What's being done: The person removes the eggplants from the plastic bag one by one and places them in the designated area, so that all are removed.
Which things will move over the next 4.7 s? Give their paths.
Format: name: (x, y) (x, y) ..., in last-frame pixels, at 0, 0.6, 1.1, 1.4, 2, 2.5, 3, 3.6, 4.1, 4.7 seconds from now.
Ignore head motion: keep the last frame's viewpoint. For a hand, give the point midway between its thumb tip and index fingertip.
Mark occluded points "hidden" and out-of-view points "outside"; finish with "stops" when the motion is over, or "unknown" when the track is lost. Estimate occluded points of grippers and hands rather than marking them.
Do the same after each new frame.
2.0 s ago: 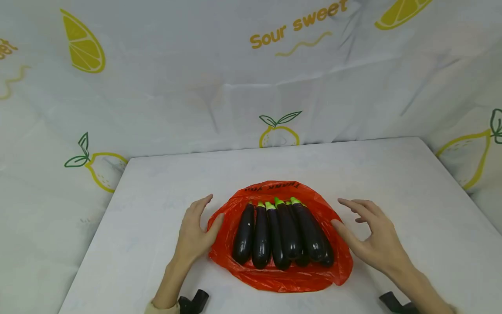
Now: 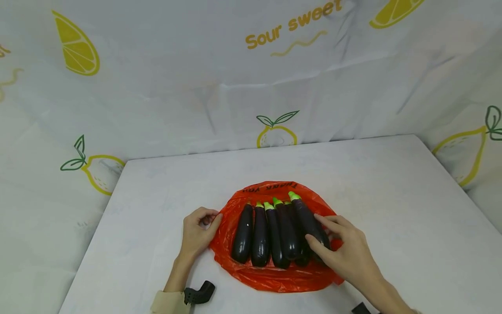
dark purple eggplant with green stem: (309, 227) (325, 215) (344, 208) (352, 206) (353, 206) (353, 207) stops
right hand: (316, 229) (333, 221) (353, 214) (360, 211) (362, 211) (362, 213) (360, 215) (364, 212) (357, 211) (339, 217)

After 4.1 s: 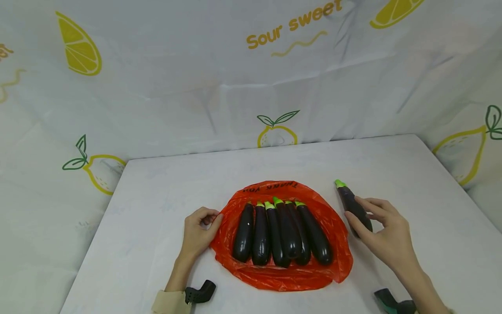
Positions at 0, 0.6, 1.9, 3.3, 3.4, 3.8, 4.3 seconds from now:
dark purple eggplant with green stem: (287, 229) (287, 229) (287, 229) (288, 225) (288, 224) (293, 220) (305, 217)
right hand: (357, 210) (339, 216) (295, 225) (293, 230) (294, 228) (299, 225) (310, 220)

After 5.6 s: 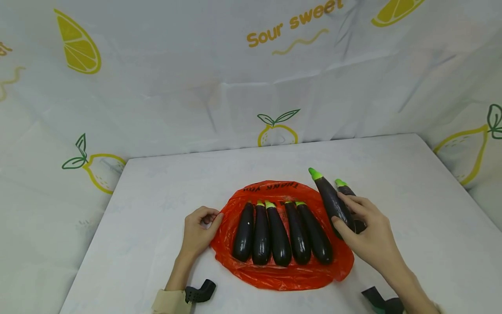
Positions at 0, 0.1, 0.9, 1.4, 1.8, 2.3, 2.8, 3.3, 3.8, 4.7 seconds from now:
dark purple eggplant with green stem: (332, 203) (335, 202) (363, 196) (370, 195) (372, 197) (375, 200) (374, 201) (371, 201) stops
right hand: (343, 208) (346, 207) (373, 202) (381, 201) (384, 201) (386, 204) (386, 206) (384, 208) (383, 209) (381, 202)

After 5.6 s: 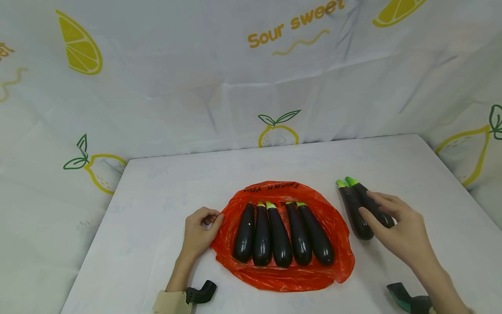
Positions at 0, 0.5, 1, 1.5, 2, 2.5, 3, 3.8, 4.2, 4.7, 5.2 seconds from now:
right hand: (371, 204) (362, 208) (350, 214) (337, 219) (326, 224) (319, 229) stops

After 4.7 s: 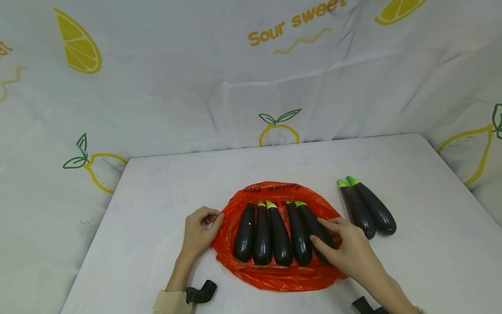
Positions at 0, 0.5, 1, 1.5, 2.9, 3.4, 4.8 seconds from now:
dark purple eggplant with green stem: (315, 231) (316, 230) (315, 231) (315, 227) (320, 225) (329, 217) (353, 204)
right hand: (320, 232) (320, 233) (321, 233) (321, 231) (326, 229) (335, 221) (361, 209)

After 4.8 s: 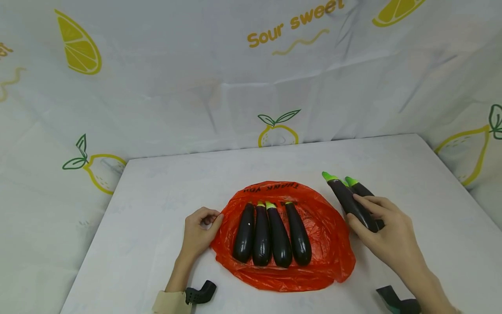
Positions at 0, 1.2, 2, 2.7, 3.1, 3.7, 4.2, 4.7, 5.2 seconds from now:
dark purple eggplant with green stem: (351, 204) (377, 195) (386, 194) (388, 195) (389, 193) (386, 194) (384, 195) stops
right hand: (360, 209) (387, 198) (398, 198) (400, 198) (403, 196) (399, 197) stops

